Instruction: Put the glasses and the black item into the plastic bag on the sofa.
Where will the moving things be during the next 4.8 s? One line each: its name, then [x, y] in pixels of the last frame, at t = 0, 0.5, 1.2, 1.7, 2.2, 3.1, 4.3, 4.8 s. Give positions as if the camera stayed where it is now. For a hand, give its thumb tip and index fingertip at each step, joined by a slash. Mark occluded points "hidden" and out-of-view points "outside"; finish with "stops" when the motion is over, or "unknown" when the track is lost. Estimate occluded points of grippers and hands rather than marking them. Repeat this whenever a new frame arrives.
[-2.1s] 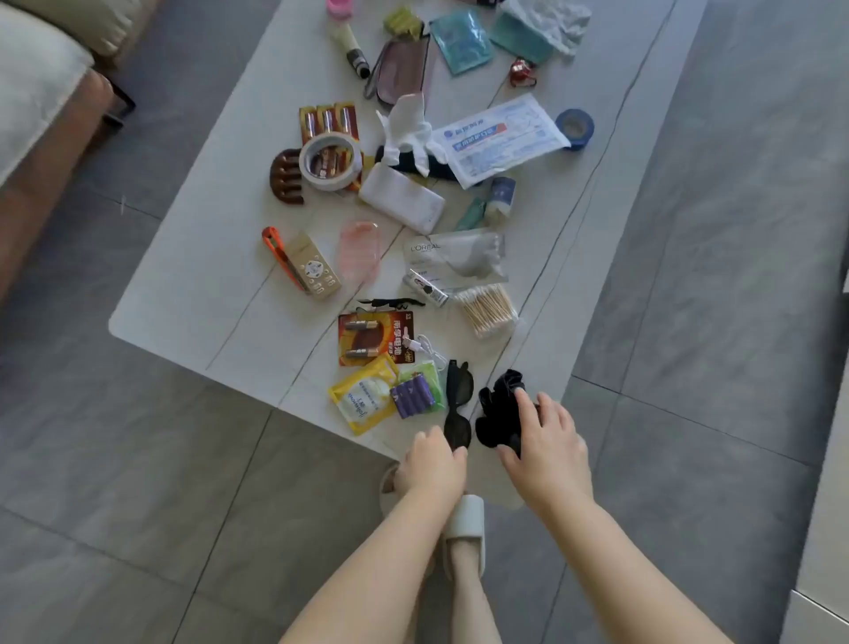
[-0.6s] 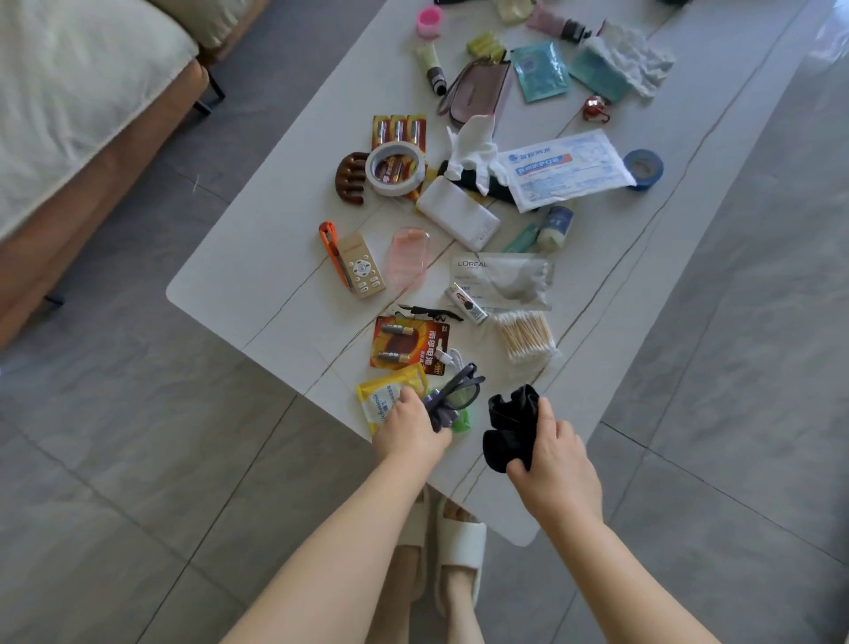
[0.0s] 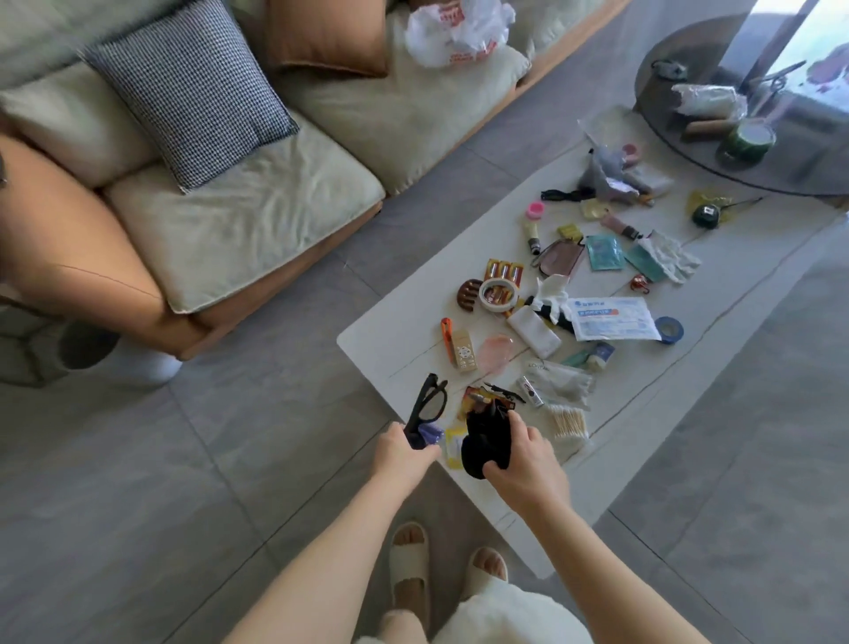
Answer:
black-framed glasses: [426, 410] [247, 355] [148, 261] [160, 169] [183, 94] [340, 25] outside outside
purple battery pack: [430, 434] [260, 378] [156, 285] [167, 187] [180, 110] [336, 38] outside outside
black fabric item: [486, 440] [340, 369] [213, 282] [235, 184] [220, 119] [367, 43] outside outside
left hand: [439, 446]/[421, 440] [275, 393]/[257, 391] [154, 295]/[176, 292] [172, 200]/[178, 193] [177, 117]/[188, 119] [332, 45]/[340, 45] outside outside
right hand: [490, 459]/[510, 403] [359, 390]/[386, 336] [247, 303]/[278, 272] [262, 208]/[289, 191] [246, 147]/[275, 142] [376, 75]/[405, 72] outside outside

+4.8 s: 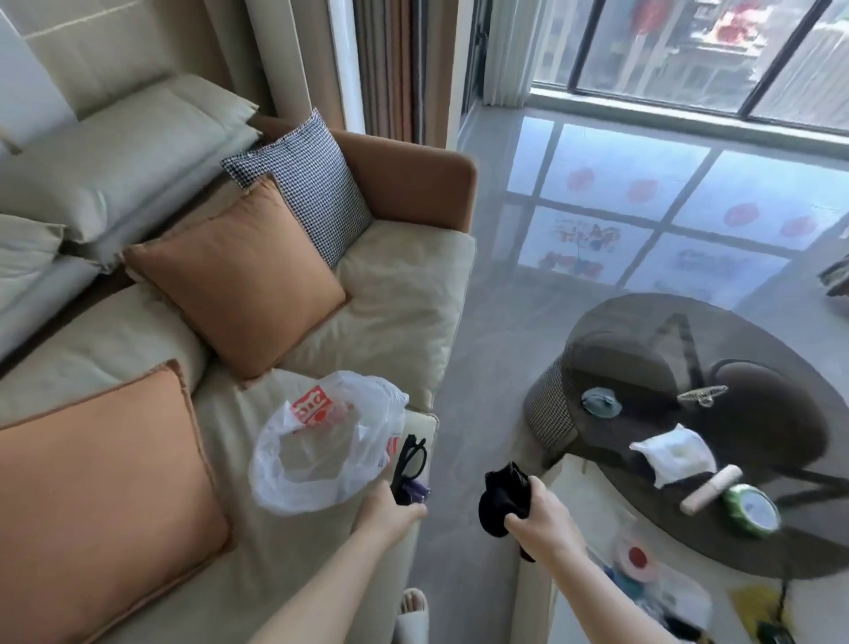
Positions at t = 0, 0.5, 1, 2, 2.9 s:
black-framed glasses: [409, 469] [339, 412] [299, 418] [308, 430] hidden
purple battery pack: [417, 491] [353, 424] [314, 423] hidden hidden
black fabric item: [504, 499] [415, 402] [340, 372] [323, 400] [368, 393]
left hand: [421, 512]/[427, 502] [361, 430]/[354, 434] [320, 417]/[314, 438] [323, 433]/[308, 430] [495, 405]/[486, 413]
right hand: [511, 517]/[518, 492] [429, 419]/[423, 402] [355, 383]/[351, 373] [352, 400]/[340, 392] [526, 416]/[532, 420]

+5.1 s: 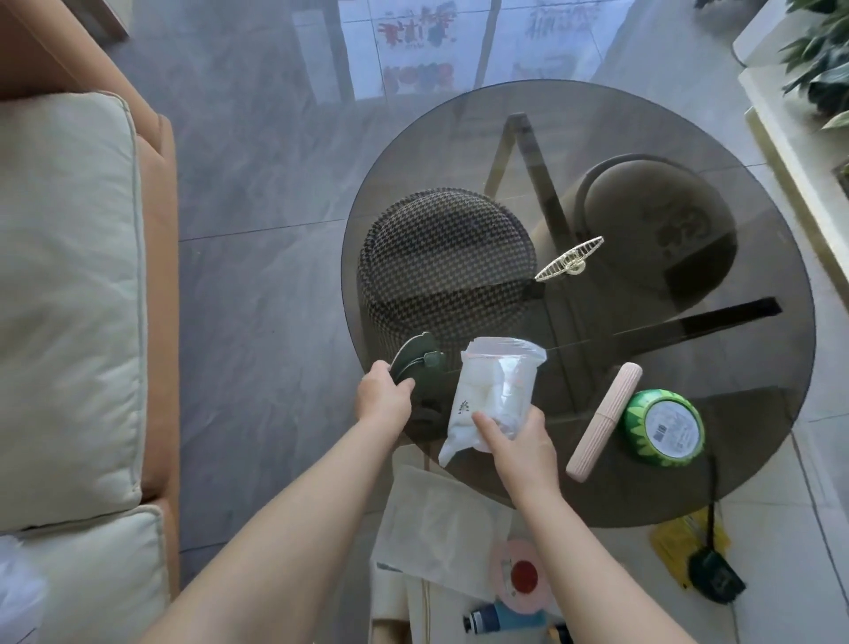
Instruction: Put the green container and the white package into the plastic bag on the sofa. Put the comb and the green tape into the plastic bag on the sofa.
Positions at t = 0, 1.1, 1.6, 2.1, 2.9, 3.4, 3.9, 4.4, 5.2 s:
white plastic bag with red print: [16, 588] [16, 588] [16, 588] outside outside stops
dark green round holder: [417, 361] outside outside outside hidden hidden hidden hidden hidden
white soft wrapped package: [492, 396] outside outside outside stops
gold hair claw clip: [569, 259] [569, 259] [569, 259] [569, 259] [569, 259] [569, 259] [569, 259] [569, 259] [561, 308]
pink ribbed tube case: [604, 421] [604, 421] [604, 421] [604, 421] [604, 421] [604, 421] [604, 421] [604, 421] [612, 400]
left hand: [408, 374]/[394, 377] outside outside outside outside outside/[94, 606] [411, 540]/[409, 520] [543, 442]/[539, 410] [588, 274]/[602, 218]
right hand: [478, 411]/[508, 408] outside outside outside outside [160, 637]/[188, 583] [518, 571]/[523, 544] [619, 517]/[631, 481] [583, 431]/[625, 400]

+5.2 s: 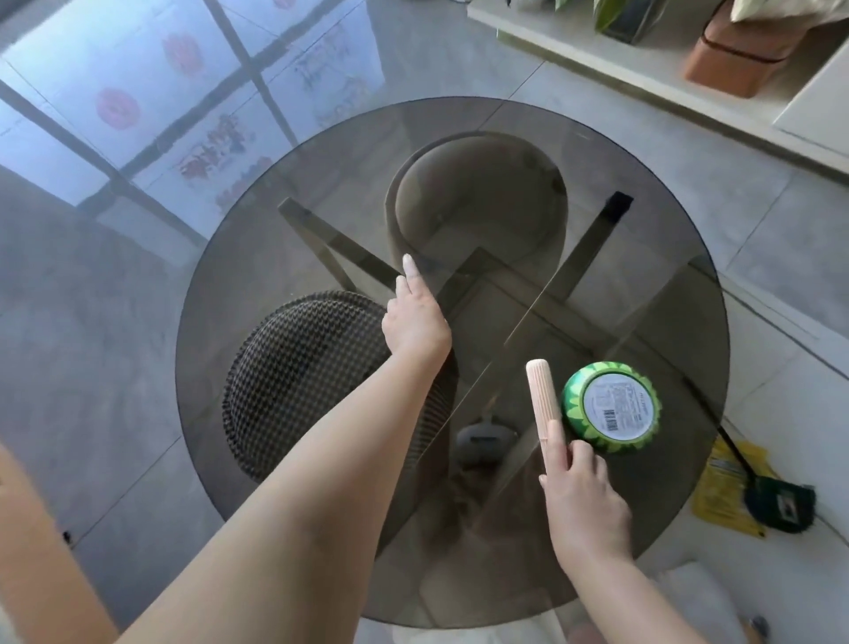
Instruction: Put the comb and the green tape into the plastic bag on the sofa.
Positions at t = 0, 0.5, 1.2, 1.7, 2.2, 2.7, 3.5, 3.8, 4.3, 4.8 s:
gold hair claw clip: [435, 363] [453, 397] [547, 454] [497, 526] outside outside outside outside outside outside
pink ribbed tube case: [547, 416] [545, 433] [594, 374] [590, 439] outside outside outside outside outside outside
round green patterned container: [612, 406] [612, 406] [588, 405] [550, 473] outside outside outside outside outside outside
left hand: [432, 313]/[401, 256] [460, 394]/[436, 360] [563, 410]/[557, 419] [537, 462]/[519, 463] outside unknown
right hand: [542, 473]/[555, 411] [556, 477]/[581, 423] [589, 411]/[619, 355] [561, 475]/[580, 423] outside outside outside outside outside outside

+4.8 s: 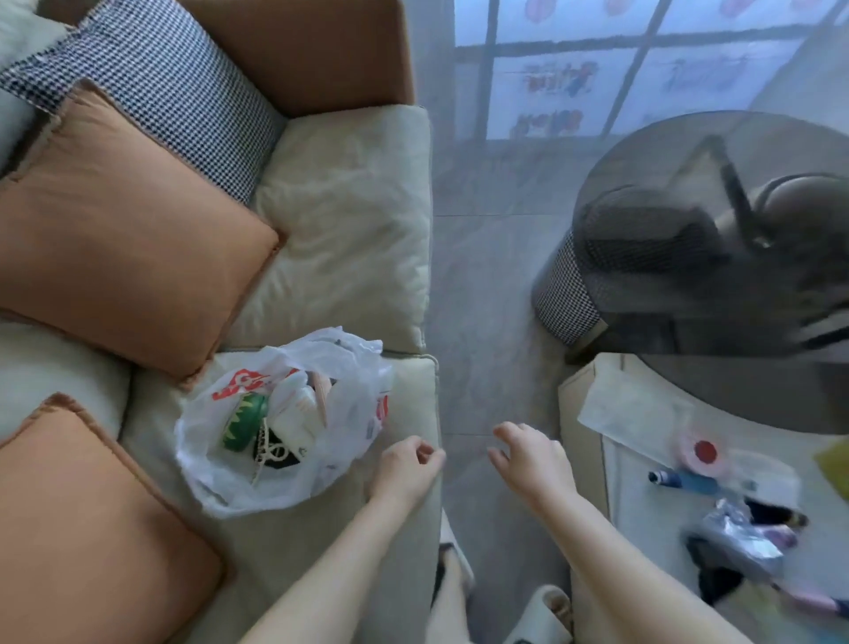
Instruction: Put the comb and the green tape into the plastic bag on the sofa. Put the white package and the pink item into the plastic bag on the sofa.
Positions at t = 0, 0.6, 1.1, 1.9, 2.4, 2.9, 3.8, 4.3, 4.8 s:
white plastic bag with red print: [283, 422] [283, 422] [283, 422] [283, 422] [283, 422] [283, 422] [283, 422] [353, 411] [340, 413]
flat white sachet: [630, 413] [630, 413] [630, 413] [592, 419] [394, 446] [214, 466] [276, 416] [286, 421] [286, 421]
pink tape roll: [704, 451] [704, 451] [703, 452] [666, 452] [471, 431] [312, 420] [292, 394] [317, 377] hidden
left hand: [442, 447]/[437, 452] [650, 506]/[636, 504] [609, 419]/[589, 388] [569, 428]/[573, 427] [359, 474]/[362, 463] [202, 485]/[197, 475] [245, 447]/[244, 446] [221, 436]/[201, 429] [166, 451]/[164, 442]
right hand: [491, 439]/[495, 426] [740, 531]/[739, 515] [696, 457]/[718, 429] [653, 466]/[655, 437] [456, 437]/[462, 424] [315, 417]/[324, 412] [306, 389]/[297, 369] [341, 388]/[314, 364] [366, 393]/[357, 379]

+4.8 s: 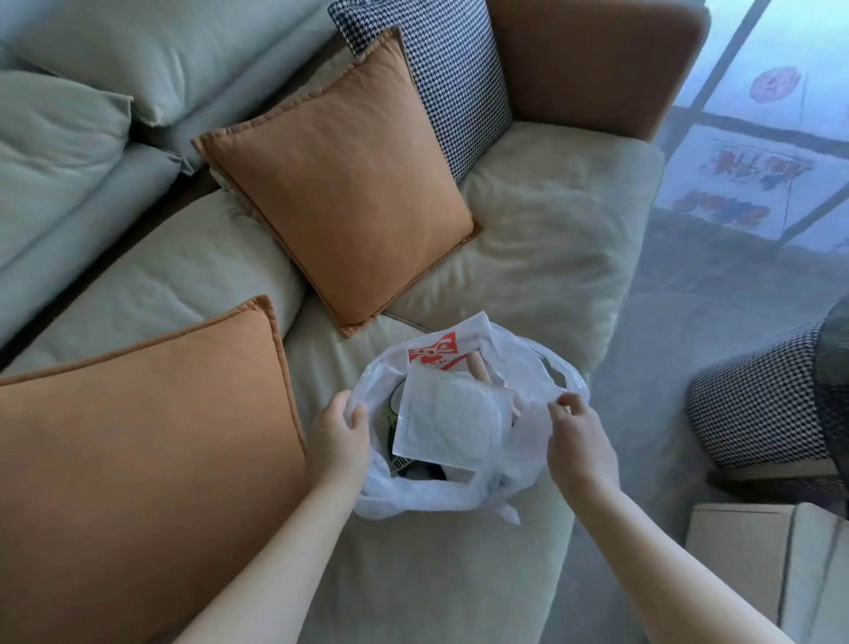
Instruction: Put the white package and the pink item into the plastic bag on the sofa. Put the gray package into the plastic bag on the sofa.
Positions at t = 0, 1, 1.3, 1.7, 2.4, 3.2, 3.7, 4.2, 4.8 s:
white plastic bag with red print: [460, 422] [439, 404] stops
gray plastic package: outside outside outside outside outside outside outside outside [744, 579]
left hand: [356, 399]/[349, 388] outside/[717, 614] outside outside outside outside outside outside [698, 583]/[685, 545]
right hand: [571, 433]/[556, 412] outside outside outside outside outside outside outside [845, 615]/[822, 603]

